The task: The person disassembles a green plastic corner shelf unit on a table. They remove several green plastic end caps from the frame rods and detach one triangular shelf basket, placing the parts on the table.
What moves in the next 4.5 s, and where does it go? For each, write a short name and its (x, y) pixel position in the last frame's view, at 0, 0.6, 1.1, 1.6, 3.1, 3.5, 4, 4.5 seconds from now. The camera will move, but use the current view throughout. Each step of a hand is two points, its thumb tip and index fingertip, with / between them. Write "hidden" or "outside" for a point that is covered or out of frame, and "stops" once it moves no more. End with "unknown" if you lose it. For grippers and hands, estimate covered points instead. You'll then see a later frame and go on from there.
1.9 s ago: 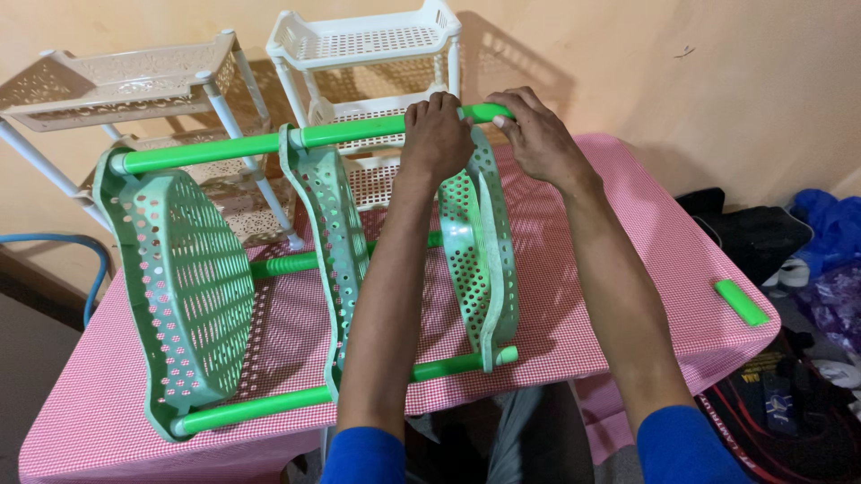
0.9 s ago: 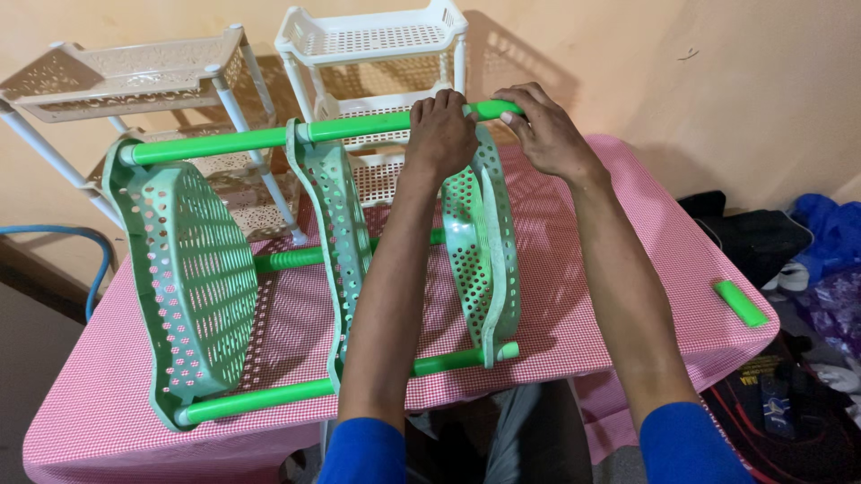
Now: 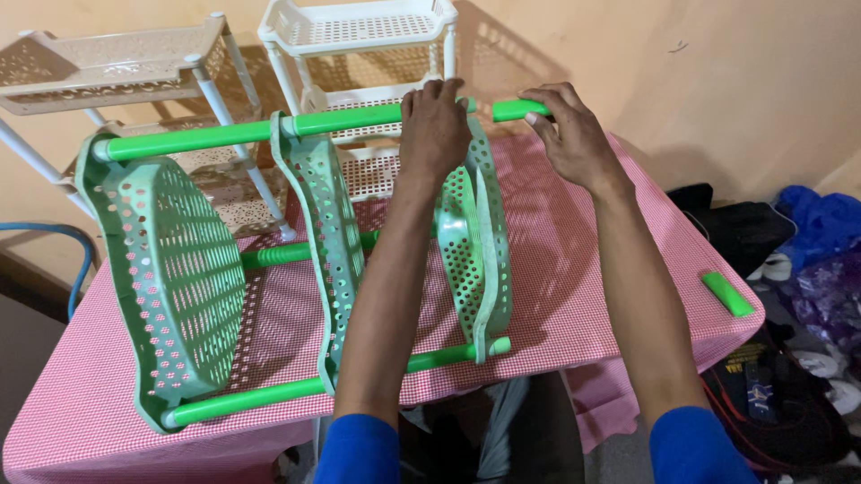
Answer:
green plastic end cap: (526, 109) (501, 246) (450, 334) (453, 337) (463, 342) (462, 342) (459, 348) (467, 340)
left hand: (463, 105)/(459, 80) (488, 273)/(469, 224) (439, 358)/(414, 322) (439, 358)/(410, 322) (454, 367)/(428, 323) (448, 360)/(430, 320) (437, 348)/(423, 336) (457, 361)/(447, 326)
right hand: (528, 116)/(523, 95) (508, 263)/(523, 221) (474, 349)/(486, 311) (481, 352)/(489, 319) (482, 355)/(488, 314) (495, 348)/(494, 319) (481, 363)/(489, 322) (477, 363)/(494, 329)

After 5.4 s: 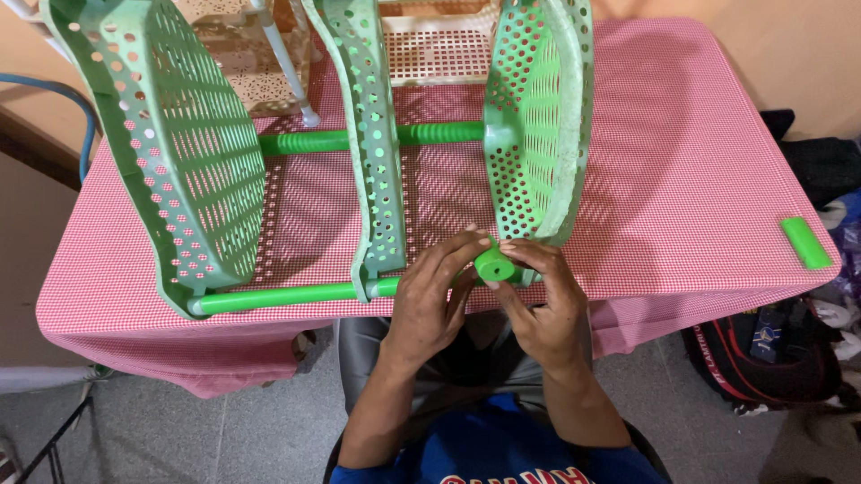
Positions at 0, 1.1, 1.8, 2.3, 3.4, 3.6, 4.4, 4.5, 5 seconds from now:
green plastic end cap: (495, 263) (476, 251) (495, 258) (496, 255) (481, 258) (482, 261) (496, 250) (510, 247) (500, 259)
left hand: (474, 275)/(482, 240) (467, 262)/(463, 223) (487, 274)/(479, 238) (485, 274)/(477, 252) (492, 286)/(472, 236) (504, 287)/(479, 233) (512, 306)/(509, 264) (506, 308)/(510, 269) (468, 280)/(473, 246)
right hand: (487, 281)/(508, 251) (476, 299)/(490, 249) (494, 268)/(502, 235) (498, 272)/(515, 232) (500, 279)/(506, 239) (495, 277)/(503, 243) (517, 269)/(514, 234) (526, 267)/(535, 223) (518, 274)/(530, 243)

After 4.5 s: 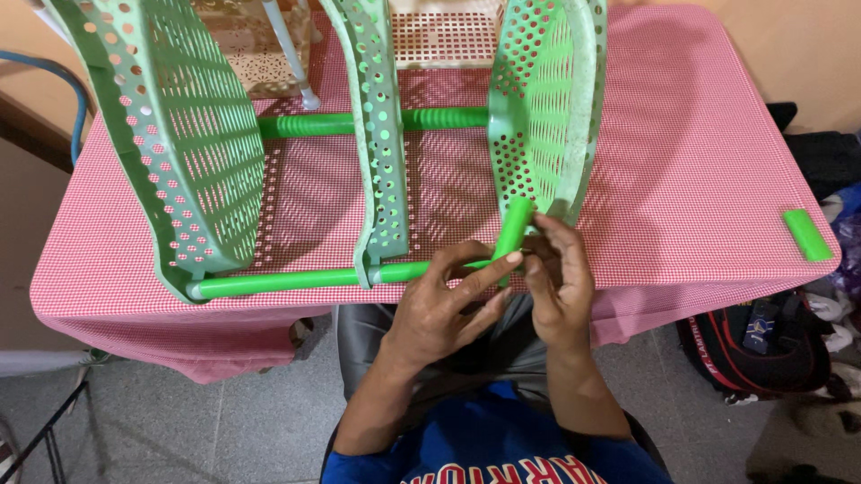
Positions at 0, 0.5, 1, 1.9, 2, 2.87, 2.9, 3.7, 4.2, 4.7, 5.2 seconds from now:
green plastic end cap: (511, 235) (501, 247) (494, 244) (490, 248) (483, 248) (483, 235) (481, 235) (497, 244) (524, 234) (711, 230) (855, 237)
left hand: (507, 297)/(512, 257) (468, 269)/(474, 234) (465, 261)/(461, 224) (468, 265)/(451, 226) (471, 269)/(454, 230) (482, 232)/(465, 202) (477, 225)/(459, 198) (482, 244)/(485, 215) (520, 255)/(506, 198) (706, 256)/(691, 186) (844, 263)/(823, 194)
right hand: (527, 256)/(537, 212) (518, 263)/(531, 232) (521, 261)/(528, 223) (518, 259)/(518, 226) (503, 261)/(504, 227) (492, 269)/(506, 225) (490, 274)/(512, 225) (526, 283)/(517, 247) (519, 279)/(543, 234) (684, 278)/(736, 231) (828, 279)/outside

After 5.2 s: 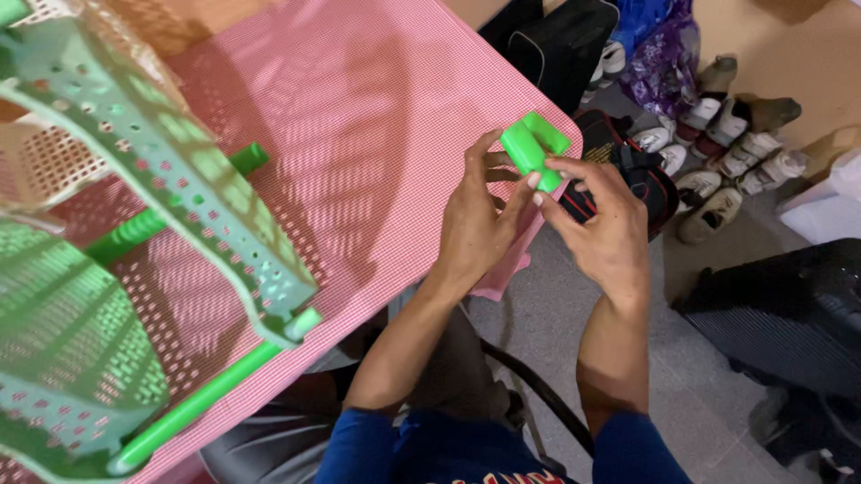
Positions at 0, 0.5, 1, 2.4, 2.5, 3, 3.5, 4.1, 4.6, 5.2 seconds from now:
green plastic corner shelf unit: (47, 302) (47, 302) (47, 302) (47, 302) (47, 302) (47, 302) (47, 302) (47, 302) outside outside
green plastic end cap: (530, 157) (536, 144) (540, 150) (522, 136) stops
left hand: (539, 182)/(495, 126) (542, 161)/(507, 120) (553, 178)/(535, 138) (561, 180)/(536, 133) (557, 182)/(533, 134) (470, 212)/(430, 142) (286, 306)/(191, 248) (93, 255)/outside outside (22, 282)/outside
right hand: (540, 199)/(554, 160) (540, 165)/(552, 137) (554, 168)/(564, 135) (560, 171)/(575, 133) (557, 173)/(573, 130) (446, 210)/(460, 144) (235, 328)/(218, 246) (168, 227)/(132, 155) (147, 179)/(100, 107) (133, 172)/(58, 86)

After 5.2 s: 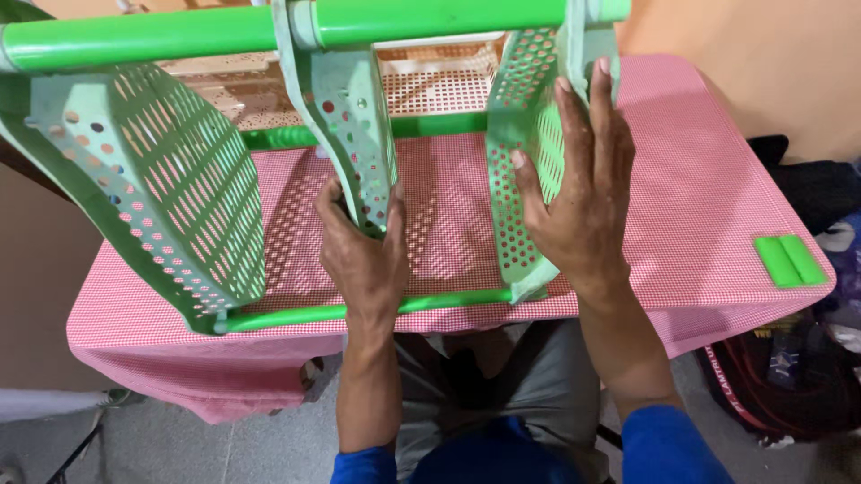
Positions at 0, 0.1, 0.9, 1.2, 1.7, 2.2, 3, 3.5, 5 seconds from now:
green plastic corner shelf unit: (352, 141) (354, 143) (361, 168) (359, 178) (353, 186) (348, 208) (339, 211) (337, 206) (355, 203)
left hand: (400, 192)/(347, 181) (404, 198)/(351, 190) (423, 252)/(368, 257) (426, 253)/(371, 242) (413, 274)/(407, 277) (400, 348)/(374, 338) (455, 336)/(449, 318) (492, 338)/(473, 306) (524, 291)/(501, 235)
right hand: (521, 155)/(569, 89) (529, 156)/(592, 92) (555, 216)/(701, 133) (545, 250)/(666, 162) (522, 326)/(582, 290) (487, 345)/(522, 333) (484, 313)/(485, 324) (525, 328)/(549, 318) (584, 234)/(602, 205)

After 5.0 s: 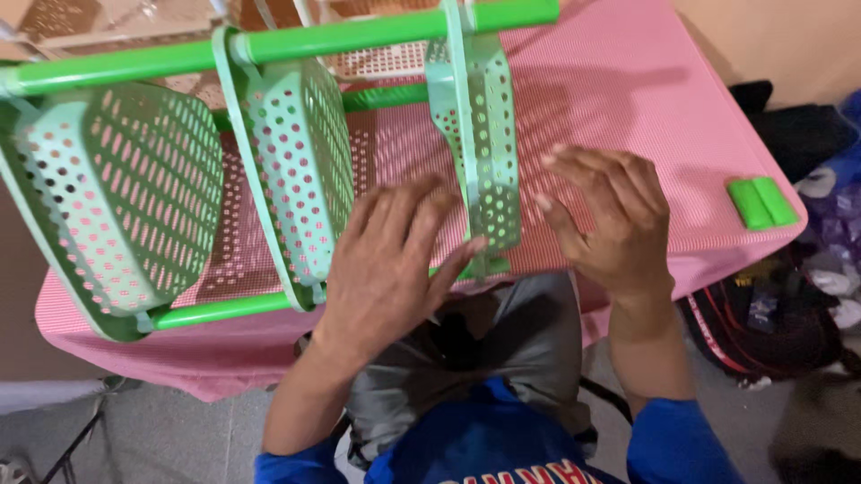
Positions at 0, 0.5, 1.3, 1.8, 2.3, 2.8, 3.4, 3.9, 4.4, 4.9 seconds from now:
green plastic corner shelf unit: (299, 168) (283, 183) (286, 176) (284, 174) (277, 175) stops
green plastic end cap: (515, 13) (512, 19) (508, 25) (526, 13) (493, 136) (425, 238) (425, 235) (425, 235) (428, 232) (428, 227)
left hand: (475, 249)/(447, 194) (475, 61)/outside (472, 49)/(463, 18) (494, 45)/(468, 10) (479, 183)/(473, 103) (406, 261)/(397, 210) (409, 263)/(393, 209) (408, 256)/(391, 203) (411, 246)/(400, 204) (407, 235)/(396, 209)
right hand: (537, 193)/(551, 162) (489, 64)/outside (489, 63)/(493, 19) (502, 49)/(514, 2) (497, 161)/(498, 98) (463, 249)/(480, 210) (470, 250)/(481, 216) (467, 252)/(475, 225) (476, 241)/(485, 211) (468, 244)/(484, 201)

